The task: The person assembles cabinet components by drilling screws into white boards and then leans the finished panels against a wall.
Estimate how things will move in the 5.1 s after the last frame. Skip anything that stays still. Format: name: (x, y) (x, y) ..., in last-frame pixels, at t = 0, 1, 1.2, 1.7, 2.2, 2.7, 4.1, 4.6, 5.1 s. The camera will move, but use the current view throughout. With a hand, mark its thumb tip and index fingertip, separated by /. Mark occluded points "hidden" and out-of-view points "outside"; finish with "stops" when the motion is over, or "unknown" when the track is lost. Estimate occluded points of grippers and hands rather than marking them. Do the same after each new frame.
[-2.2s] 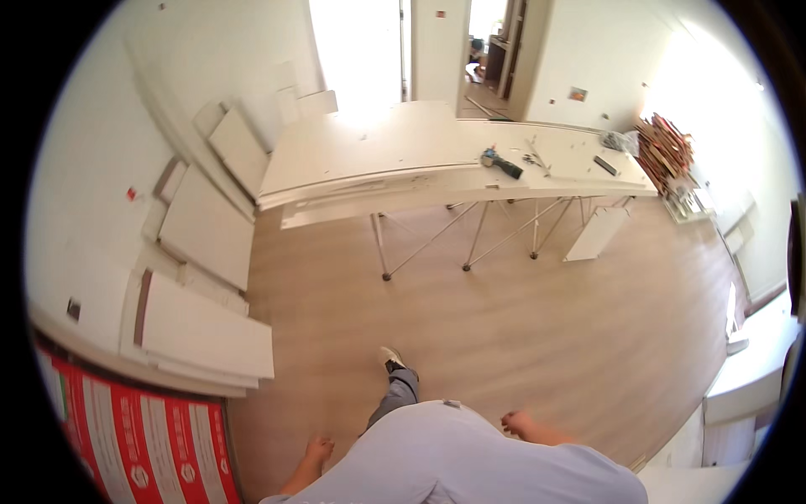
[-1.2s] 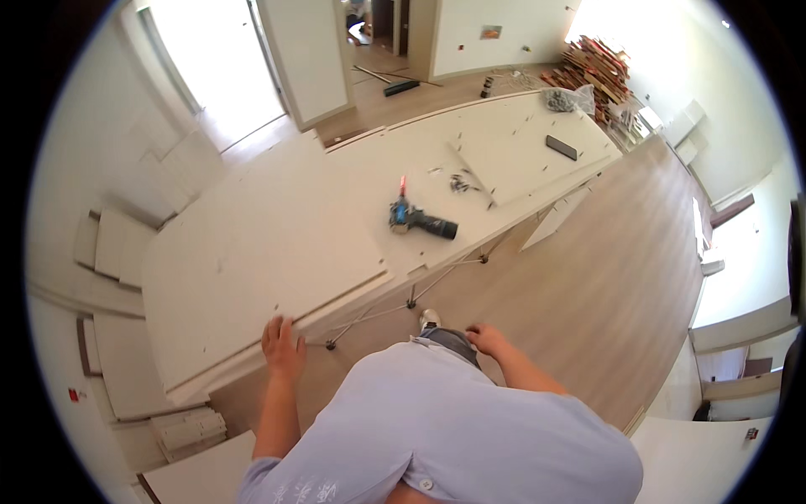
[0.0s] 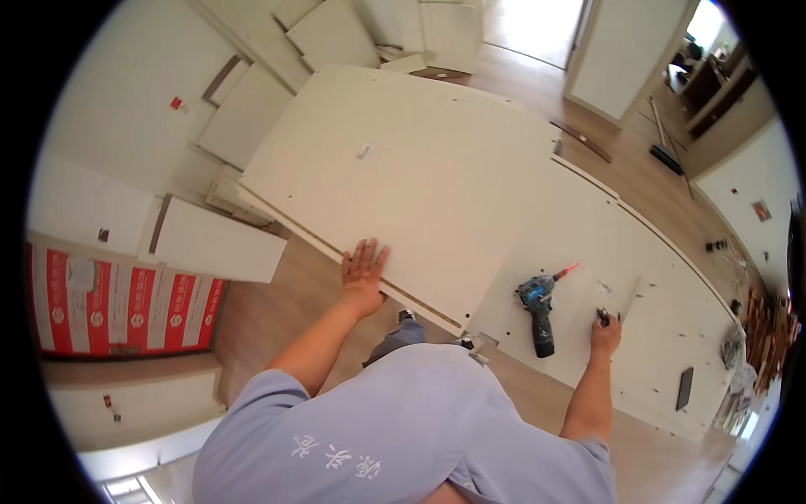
blue and black cordless drill: (539, 306) (539, 306) (539, 306) (535, 291) (542, 329) (411, 308) (365, 240) (374, 242) (374, 244)
first handful of dark screws: (603, 316) (596, 330) (532, 331) (449, 319) (403, 284) (364, 241) (289, 198) (288, 237) (284, 238)
left hand: (388, 287)/(386, 247) (453, 296)/(459, 280) (498, 291)/(513, 309) (442, 295)/(453, 295) (403, 261)/(411, 264) (391, 227)/(400, 229) (320, 207)/(324, 209) (321, 254)/(309, 258) (320, 251)/(310, 257)
right hand: (598, 322)/(608, 315) (582, 326)/(585, 320) (518, 328)/(520, 315) (521, 325)/(546, 301) (525, 352)/(530, 328) (396, 326)/(408, 310) (364, 257)/(376, 250) (370, 265)/(381, 257) (371, 266)/(384, 254)

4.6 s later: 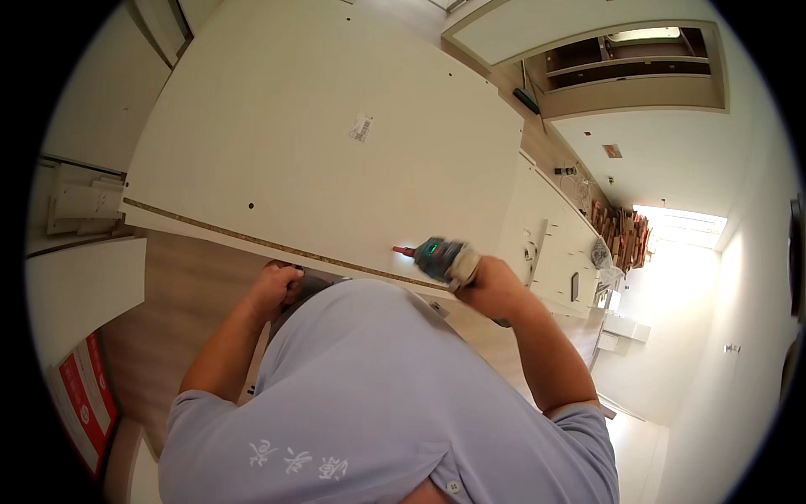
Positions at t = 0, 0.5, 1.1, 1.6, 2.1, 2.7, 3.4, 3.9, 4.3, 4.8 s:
blue and black cordless drill: (446, 262) (442, 263) (492, 298) (517, 311) (536, 304) (525, 304) (540, 297) (498, 313) (435, 293) (320, 220)
first handful of dark screws: (292, 282) (292, 284) (342, 275) (434, 287) (398, 301) (405, 298) (398, 303) (364, 296) (319, 271) (251, 262)
left hand: (300, 273)/(287, 285) (301, 271)/(291, 284) (342, 245)/(351, 264) (438, 257)/(446, 274) (403, 278)/(398, 297) (407, 269)/(403, 292) (400, 275)/(401, 295) (357, 274)/(370, 271) (316, 246)/(333, 249) (216, 234)/(222, 250)
right hand: (457, 288)/(454, 274) (455, 288)/(453, 270) (477, 321)/(476, 297) (494, 327)/(494, 309) (531, 322)/(527, 309) (528, 320)/(525, 307) (546, 318)/(543, 303) (481, 329)/(476, 313) (426, 316)/(416, 291) (327, 250)/(321, 230)

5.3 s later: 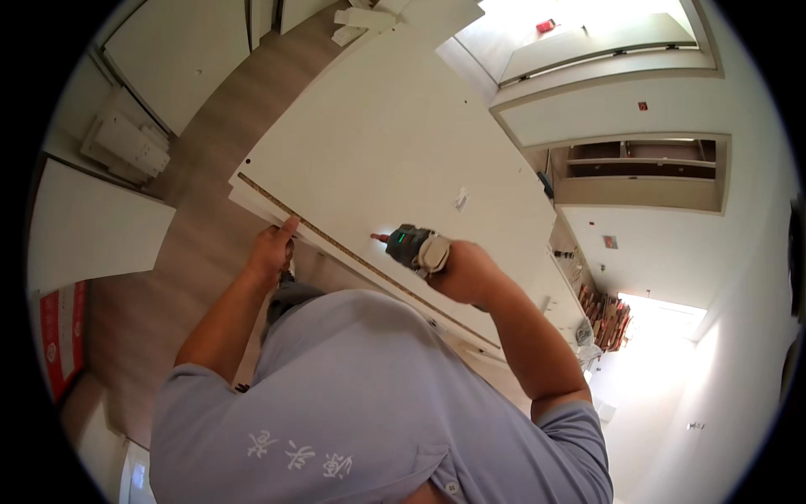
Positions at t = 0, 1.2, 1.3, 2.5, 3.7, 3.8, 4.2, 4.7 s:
blue and black cordless drill: (417, 249) (418, 262) (418, 262) (266, 128) (303, 114) (339, 143) (441, 225) (474, 241)
first handful of dark screws: (288, 256) (308, 241) (307, 242) hidden hidden hidden (337, 238) hidden
left hand: (294, 219)/(288, 242) (307, 231)/(315, 239) (308, 231)/(316, 241) (238, 168)/(252, 180) (211, 176)/(230, 177) (206, 188)/(240, 182) (334, 207)/(364, 220) (408, 180)/(409, 183)
right hand: (431, 277)/(431, 260) (416, 297)/(404, 270) (415, 296)/(403, 269) (282, 155)/(292, 145) (305, 162)/(305, 146) (334, 186)/(323, 164) (449, 260)/(427, 236) (478, 263)/(472, 251)

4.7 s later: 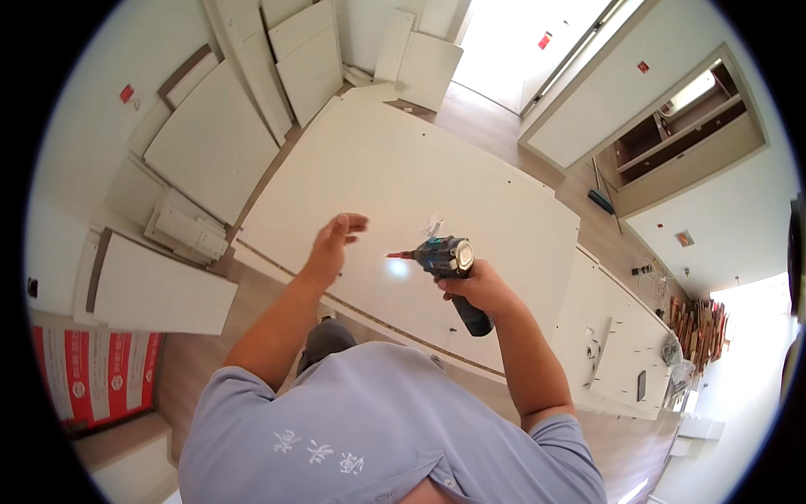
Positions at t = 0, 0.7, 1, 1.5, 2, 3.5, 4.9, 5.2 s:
blue and black cordless drill: (448, 263) (456, 121) (442, 112) (442, 110) (459, 262) (474, 286) stops
left hand: (338, 215)/(359, 221) (294, 181)/(291, 190) (299, 185)/(292, 190) (298, 185)/(289, 187) (357, 251)/(353, 215) unknown
right hand: (445, 283)/(442, 273) (451, 124)/(456, 134) (440, 120)/(446, 127) (438, 117)/(447, 127) (471, 275)/(468, 255) (580, 370)/(578, 372) (594, 346)/(591, 350) (585, 338)/(583, 344)

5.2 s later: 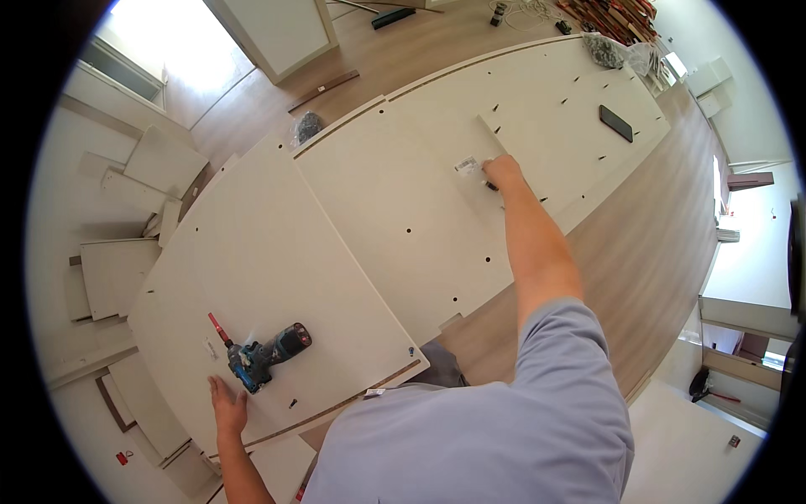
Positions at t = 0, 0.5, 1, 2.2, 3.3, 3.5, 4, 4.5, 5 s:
blue and black cordless drill: (261, 358) (261, 358) (261, 358) (257, 352) (286, 351) (251, 260) (168, 213) (165, 218) (152, 294)
second handful of dark screws: (491, 174) (506, 177) (460, 176) (250, 399) (261, 362) (234, 367) (216, 384) (212, 393) (205, 388)
right hand: (484, 165)/(493, 170) (497, 169)/(499, 172) (458, 176)/(461, 182) (293, 354)/(269, 336) (316, 361)/(311, 346) (267, 273)/(274, 265) (177, 218)/(188, 212) (173, 221)/(185, 210) (167, 296)/(173, 285)

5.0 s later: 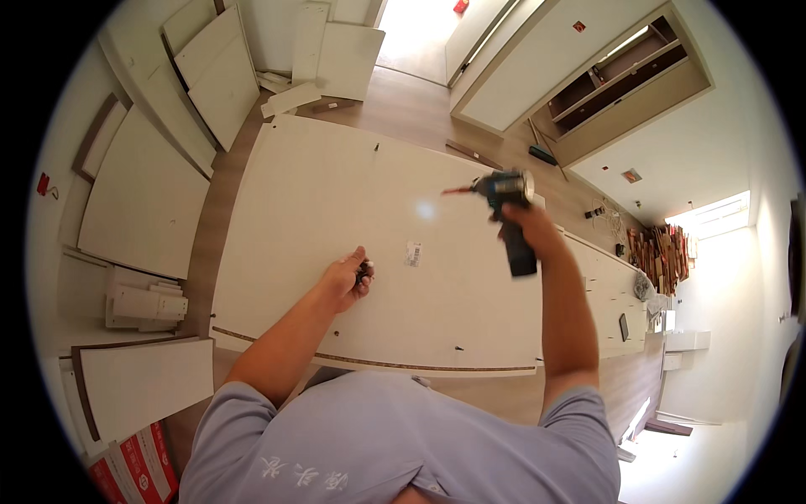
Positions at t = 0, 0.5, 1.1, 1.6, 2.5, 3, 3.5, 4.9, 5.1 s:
blue and black cordless drill: (509, 199) (463, 298) (437, 292) (450, 274) (570, 195) (574, 203) (580, 200) (397, 266) (385, 219)
second handful of dark screws: (363, 272) (377, 272) (380, 275) (365, 267) (343, 259) (346, 256) (340, 246) (330, 238) hidden
left hand: (367, 252)/(365, 263) (376, 277)/(375, 270) (377, 281)/(378, 273) (372, 270)/(371, 264) (354, 258)/(350, 258) (359, 253)/(352, 254) (353, 240)/(352, 246) (331, 229)/(336, 227) (259, 227)/(262, 225)
right hand: (504, 211)/(497, 207) (464, 316)/(455, 305) (438, 316)/(438, 307) (459, 297)/(458, 288) (568, 202)/(566, 203) (572, 204)/(570, 208) (576, 209)/(575, 209) (379, 280)/(380, 273) (366, 232)/(367, 228)

